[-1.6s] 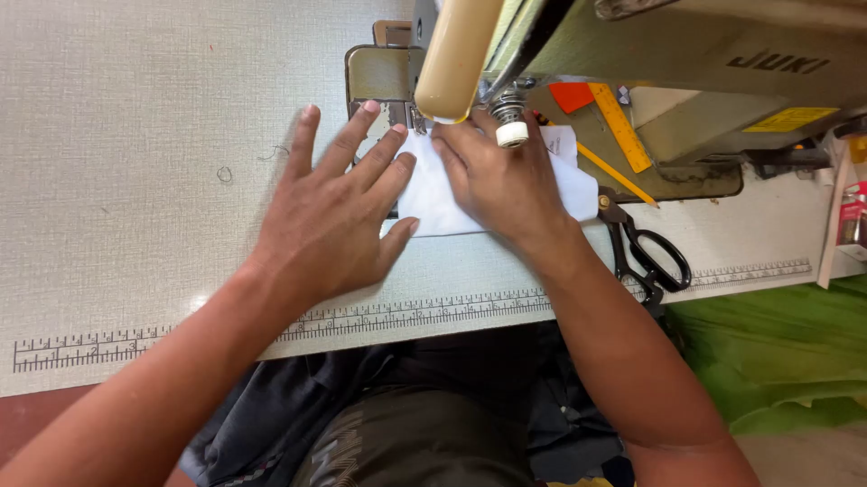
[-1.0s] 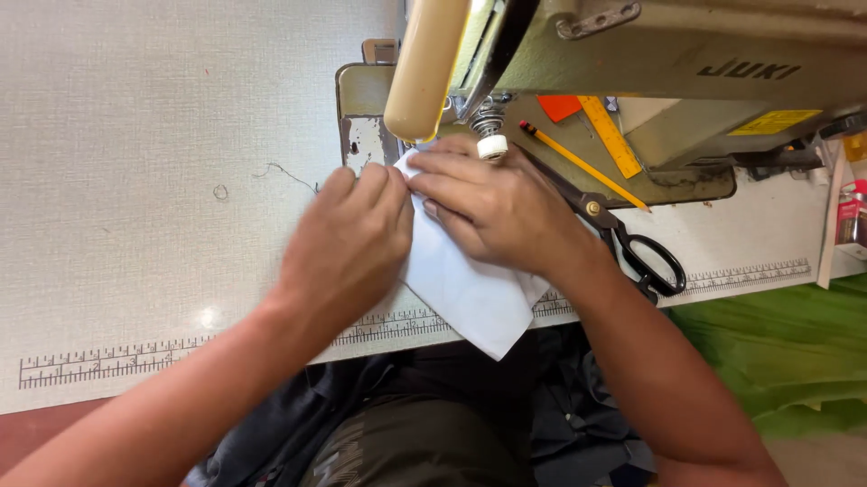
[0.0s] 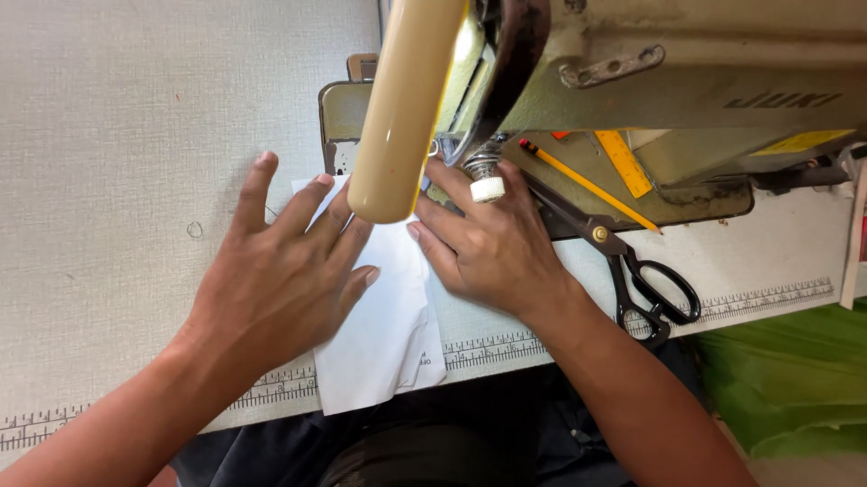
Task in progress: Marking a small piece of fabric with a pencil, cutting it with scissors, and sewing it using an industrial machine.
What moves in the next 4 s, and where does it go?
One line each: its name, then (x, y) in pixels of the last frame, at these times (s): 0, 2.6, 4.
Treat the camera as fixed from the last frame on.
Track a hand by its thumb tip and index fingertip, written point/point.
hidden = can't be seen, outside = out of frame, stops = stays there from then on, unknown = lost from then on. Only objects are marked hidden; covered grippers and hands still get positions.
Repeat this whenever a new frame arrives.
white folded sheet: (382, 298) (379, 278) (480, 223)
left hand: (374, 273)/(359, 210) (374, 261)/(356, 187) (395, 269)/(374, 230)

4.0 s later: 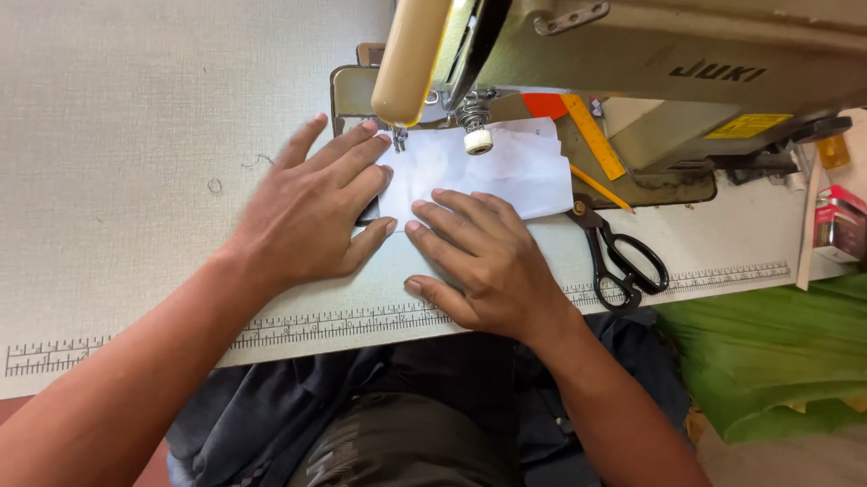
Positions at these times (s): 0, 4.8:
white folded sheet: (471, 176) outside
left hand: (394, 219)/(377, 185) (110, 336)/(23, 258)

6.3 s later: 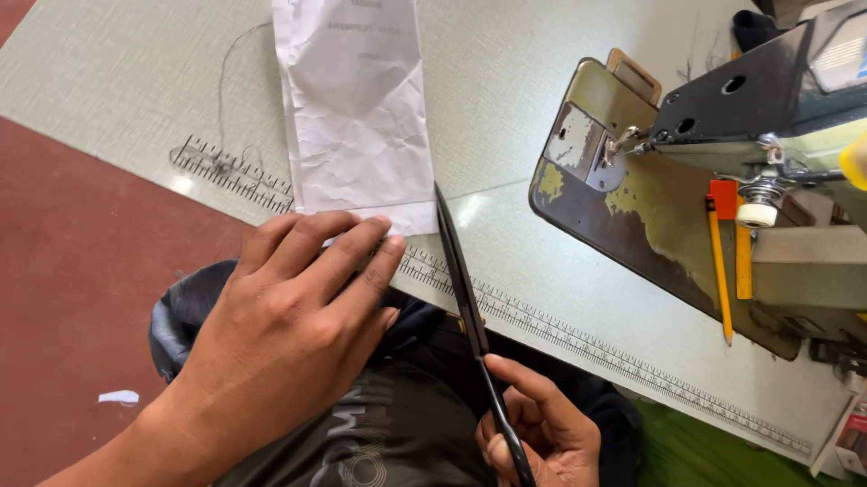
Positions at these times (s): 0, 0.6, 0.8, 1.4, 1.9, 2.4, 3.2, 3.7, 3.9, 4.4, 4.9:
white folded sheet: (355, 101) (466, 157) (459, 156) (477, 163) (475, 166) (472, 163) (474, 161) (477, 162) (477, 163) (526, 150) (526, 150)
small stitched white fabric strip: hidden hidden hidden hidden hidden hidden hidden hidden hidden (363, 213) (356, 242)
black tailor's scissors: (473, 325) (486, 383) (478, 367) (461, 343) (460, 340) (457, 341) (447, 301) (447, 282) (437, 267) (464, 280) (479, 361)
left hand: (394, 301)/(400, 240) (402, 237)/(398, 235) (401, 231)/(387, 237) (396, 236)/(379, 210) (397, 235)/(380, 216) (398, 231)/(374, 224) (387, 231)/(375, 221) (387, 230)/(374, 218) (386, 232)/(375, 222) (404, 291)/(377, 222) (321, 273)/(357, 265)
right hand: (495, 439)/(494, 358) outside/(513, 400) (522, 478)/(500, 385) (475, 457)/(482, 359) (465, 456)/(475, 359) (456, 453)/(477, 359) (447, 406)/(459, 313) (449, 391)/(461, 296) (440, 369)/(448, 280) (474, 382)/(483, 299) (529, 470)/(495, 376)

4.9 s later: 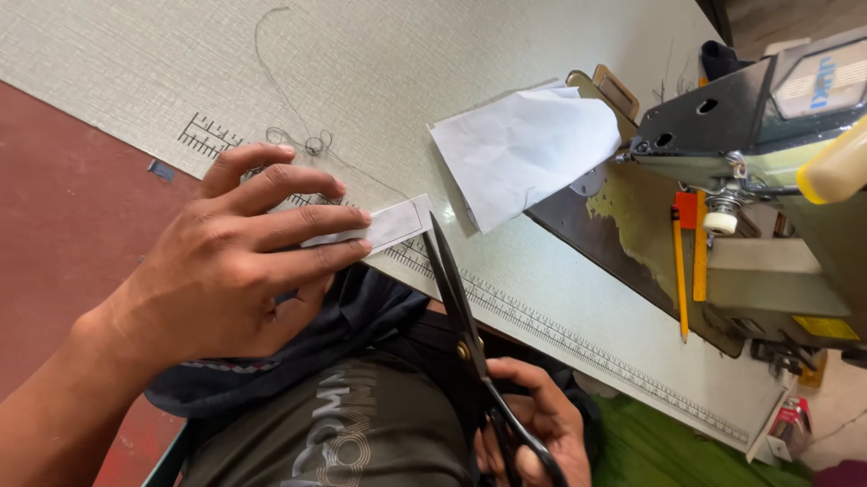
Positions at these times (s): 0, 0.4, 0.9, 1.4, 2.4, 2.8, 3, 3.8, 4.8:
small stitched white fabric strip: (368, 230) (371, 236) (374, 238) (299, 250) (353, 336) (334, 448) hidden hidden (539, 262)
black tailor's scissors: (470, 350) (455, 316) (461, 316) (512, 392) (437, 389) (509, 411) (594, 410) (697, 293) (697, 293)
yellow pencil: (680, 273) (680, 273) (680, 273) (680, 273) (680, 273) (680, 273) (680, 273) (679, 265) (678, 421)
left hand: (334, 258)/(368, 252) (333, 265)/(364, 261) (343, 263)/(370, 256) (305, 263)/(284, 181) (354, 347)/(366, 266) (368, 438)/(345, 435) (457, 394)/(430, 401) (391, 297)/(446, 272) (528, 320)/(546, 268)
right hand: (521, 448)/(485, 364) (470, 423)/(467, 334) (466, 420)/(473, 334) (555, 483)/(508, 391) outside/(434, 363) outside/(492, 394) outside/(579, 413) (683, 320)/(702, 292) (660, 369)/(627, 332)

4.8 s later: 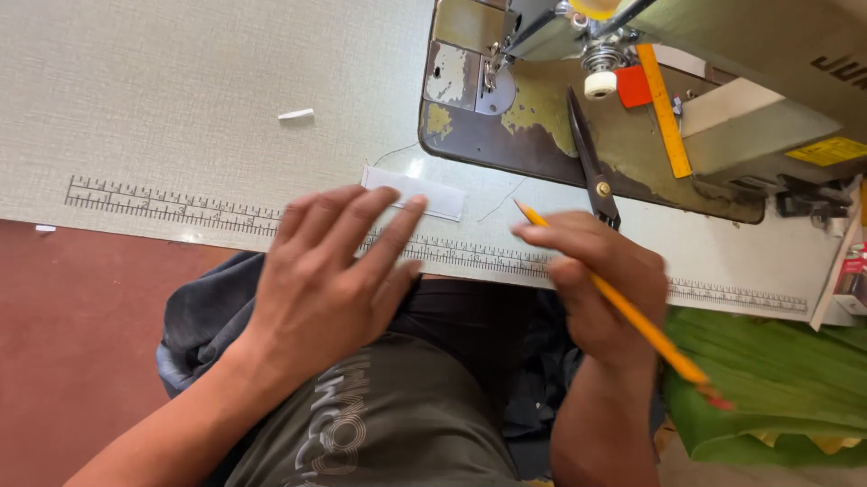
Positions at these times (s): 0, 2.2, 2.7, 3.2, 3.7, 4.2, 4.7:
small stitched white fabric strip: (413, 193) (470, 239) (469, 241) (469, 244) (459, 237) stops
yellow pencil: (626, 307) hidden hidden hidden (585, 247) (589, 256) (582, 262)
left hand: (425, 254)/(422, 198) (414, 286)/(442, 262) (407, 290)/(436, 266) (411, 291)/(436, 265) (423, 279)/(445, 256) (421, 271)/(442, 257) (428, 262)/(447, 258)

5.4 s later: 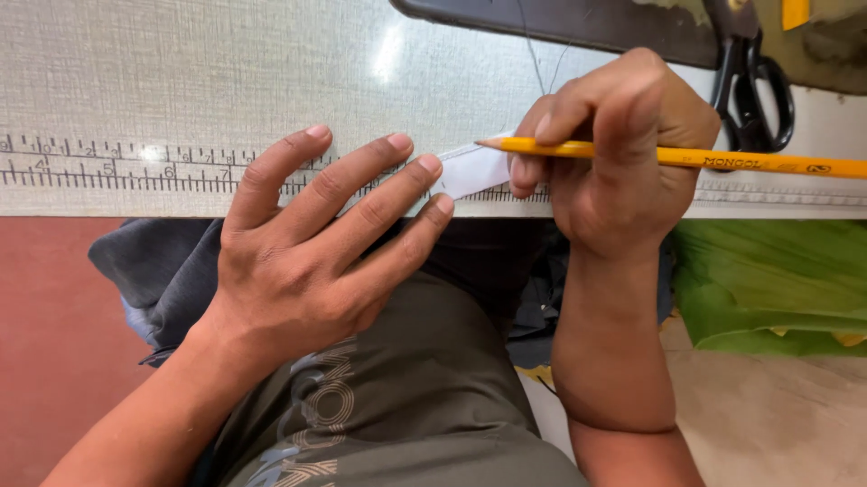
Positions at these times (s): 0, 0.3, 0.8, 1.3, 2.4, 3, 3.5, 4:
small stitched white fabric strip: (467, 170) (499, 153) (471, 128) (447, 108) stops
black tailor's scissors: (736, 14) (736, 14) (736, 14) (736, 14) (742, 1) (621, 444) (533, 433) (506, 434)
yellow pencil: (684, 157) (777, 162) (668, 330) (754, 385) (299, 454) (459, 455) outside outside
right hand: (641, 101)/(559, 135) (605, 115)/(627, 125) (620, 301)/(681, 238) (744, 314)/(843, 307) outside outside/(681, 447) outside/(555, 448) (509, 477)/(529, 447)

